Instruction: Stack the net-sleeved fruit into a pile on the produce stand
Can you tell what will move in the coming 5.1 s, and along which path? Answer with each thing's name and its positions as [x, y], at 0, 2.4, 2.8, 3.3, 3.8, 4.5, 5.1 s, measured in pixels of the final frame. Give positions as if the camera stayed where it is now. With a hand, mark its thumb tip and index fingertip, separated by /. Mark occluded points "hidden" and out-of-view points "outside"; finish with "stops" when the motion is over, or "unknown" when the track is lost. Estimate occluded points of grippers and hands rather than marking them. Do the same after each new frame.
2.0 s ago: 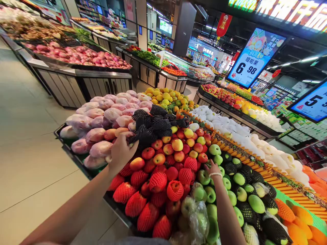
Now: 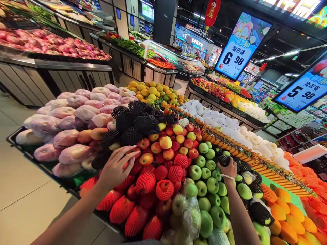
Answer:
green apple: [224, 161] [232, 199] [221, 165] [219, 163] hidden hidden hidden
black foam net sleeve: [224, 160] [177, 201] [134, 171] [116, 142] [123, 144] [122, 147] [122, 147]
green apple: hidden hidden hidden hidden hidden [212, 182] [193, 215]
black foam net sleeve: hidden hidden hidden hidden hidden [214, 183] [193, 218]
left hand: [134, 158]/[140, 153] [175, 187]/[174, 192] [126, 164]/[124, 171] [124, 144]/[120, 141] [123, 149]/[122, 149] [172, 182]/[176, 175] [183, 210]/[195, 206]
right hand: [219, 161]/[230, 157] [231, 198]/[233, 186] [220, 170]/[224, 160] [222, 169]/[219, 158] [218, 153]/[214, 145] [214, 185]/[215, 174] [204, 215]/[204, 207]

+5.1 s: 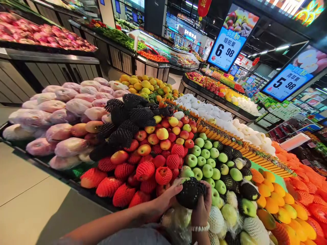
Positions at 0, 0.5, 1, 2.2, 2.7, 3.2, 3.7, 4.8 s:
green apple: [190, 191] [184, 175] [184, 177] [212, 138] [217, 145] hidden hidden hidden
black foam net sleeve: [191, 193] [208, 183] [197, 183] [130, 127] [139, 129] hidden hidden hidden
black foam net sleeve: hidden hidden hidden hidden hidden hidden [203, 179] [158, 152]
left hand: [182, 185]/[192, 184] [180, 173]/[187, 171] [179, 172]/[190, 178] [135, 136]/[135, 133] [144, 138]/[145, 133] [139, 141]/[142, 141] [197, 197]/[203, 174] [146, 155]/[148, 152]
right hand: [199, 191]/[200, 185] [211, 182]/[218, 180] [192, 192]/[201, 171] [207, 138]/[213, 139] [215, 147]/[220, 142] unknown

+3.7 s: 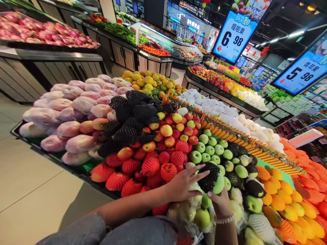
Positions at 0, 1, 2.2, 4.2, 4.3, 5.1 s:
green apple: [217, 182] hidden [228, 154] [228, 154] [228, 154] hidden
black foam net sleeve: [208, 177] [162, 149] [124, 127] [112, 102] [98, 93] [106, 113]
left hand: [202, 195]/[208, 173] [150, 152]/[152, 150] [121, 130]/[115, 128] [115, 109]/[105, 103] [105, 103]/[91, 97] [107, 118]/[105, 114]

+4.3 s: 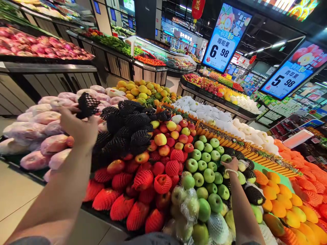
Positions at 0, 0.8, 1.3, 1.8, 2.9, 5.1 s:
black foam net sleeve: [88, 105] [96, 125] [91, 124] [91, 124] [91, 124] hidden
green apple: hidden hidden hidden hidden [182, 183] [221, 168]
left hand: [95, 115]/[80, 110] [97, 130]/[95, 125] [88, 126]/[77, 125] [82, 131]/[74, 123] [188, 197]/[184, 171] [119, 109]/[112, 113]
right hand: [222, 162]/[230, 157] [228, 163]/[233, 158] [228, 176]/[228, 171] [222, 173]/[220, 168] [218, 162]/[219, 169] [220, 169]/[224, 166]

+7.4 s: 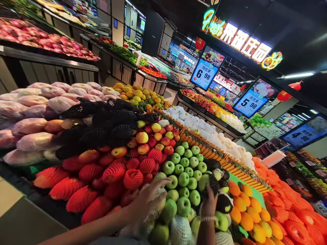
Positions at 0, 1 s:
green apple: [205, 182] [172, 199]
black foam net sleeve: [213, 184] [171, 198]
left hand: [165, 192]/[171, 182] [165, 214]/[174, 186]
right hand: [204, 184]/[209, 176] [172, 217]/[182, 201]

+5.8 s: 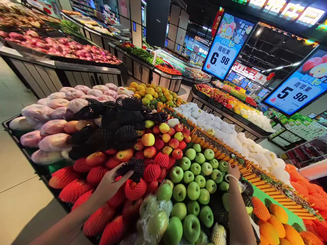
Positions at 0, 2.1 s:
left hand: [134, 171]/[133, 165] outside/[200, 221]
right hand: [231, 164]/[232, 166] outside/[205, 228]

